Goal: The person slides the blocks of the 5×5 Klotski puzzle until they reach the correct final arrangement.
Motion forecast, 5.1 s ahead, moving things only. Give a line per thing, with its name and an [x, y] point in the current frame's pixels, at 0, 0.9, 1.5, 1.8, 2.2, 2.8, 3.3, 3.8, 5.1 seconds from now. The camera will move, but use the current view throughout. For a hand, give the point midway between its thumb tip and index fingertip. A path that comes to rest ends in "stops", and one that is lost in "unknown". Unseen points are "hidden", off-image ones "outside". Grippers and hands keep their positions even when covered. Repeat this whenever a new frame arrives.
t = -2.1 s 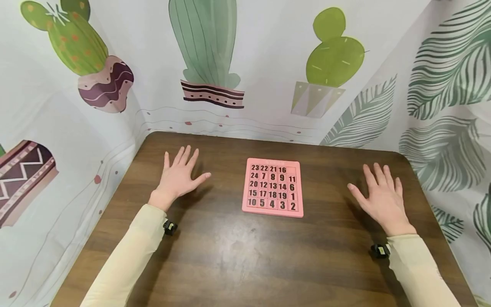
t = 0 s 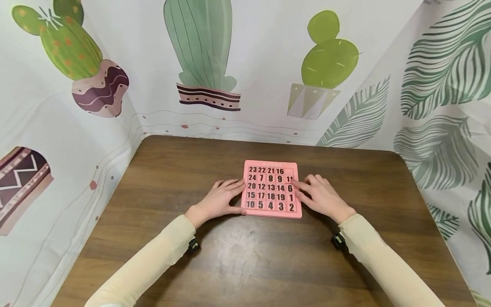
right hand: [295, 188] [294, 182] [295, 198] [295, 194] [294, 190] [295, 197] [296, 208] [295, 200] [300, 216]

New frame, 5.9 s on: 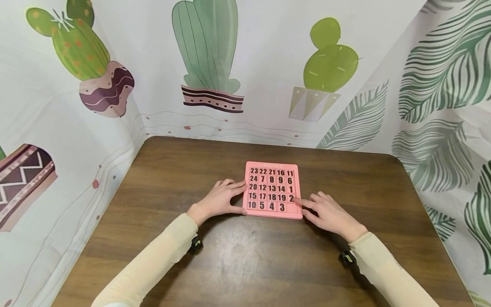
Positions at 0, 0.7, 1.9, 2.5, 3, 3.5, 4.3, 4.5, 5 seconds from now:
pink tile numbered 3: [282, 207] [284, 207] hidden [292, 208] [292, 208] hidden hidden hidden hidden
pink tile numbered 4: [272, 206] [272, 206] [272, 206] [278, 207] stops
pink tile numbered 5: [262, 206] [262, 206] [262, 206] [262, 206] [262, 206] [262, 206] [269, 206] stops
right hand: [300, 207] [290, 217] [281, 215] [285, 216] [290, 217] [275, 216] stops

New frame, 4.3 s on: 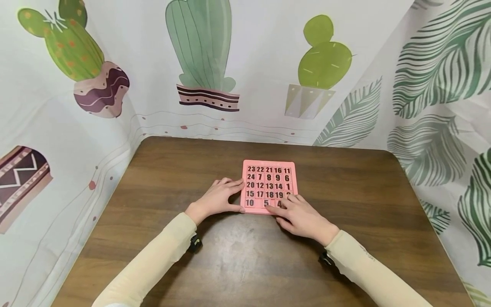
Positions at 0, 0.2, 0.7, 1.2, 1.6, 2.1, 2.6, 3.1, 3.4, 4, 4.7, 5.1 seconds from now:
pink tile numbered 15: [250, 194] [250, 194] [250, 194] [250, 194] [250, 194] [250, 194] [250, 194] [250, 194] [250, 195] [250, 201] stops
right hand: [272, 214] [276, 215] [273, 214] [258, 211] [259, 211] [266, 211] [263, 208] [256, 201] [256, 203] [256, 209] [256, 202] [254, 193]

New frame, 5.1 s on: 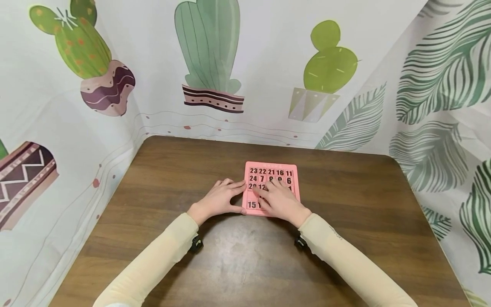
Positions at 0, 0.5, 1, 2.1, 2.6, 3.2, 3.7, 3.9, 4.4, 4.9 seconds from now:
right hand: [256, 194] [257, 197] [257, 202] [258, 188] [256, 186] [257, 192] [258, 193] [260, 183] [258, 180] [257, 185]

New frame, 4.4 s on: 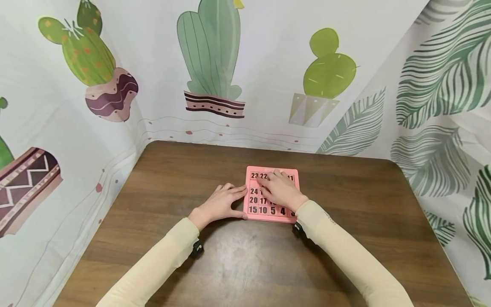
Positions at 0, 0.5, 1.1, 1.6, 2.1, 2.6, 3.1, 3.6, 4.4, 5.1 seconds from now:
right hand: [259, 184] [258, 189] [261, 189] [266, 185] [265, 183] [261, 182] [261, 181] [277, 183] stops

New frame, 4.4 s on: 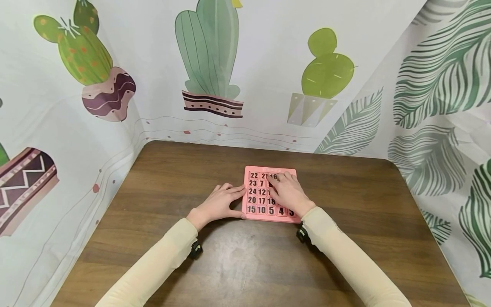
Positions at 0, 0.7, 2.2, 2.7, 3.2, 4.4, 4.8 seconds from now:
right hand: [270, 182] [272, 182] [289, 187] [284, 186] [291, 192] [294, 188] [293, 187]

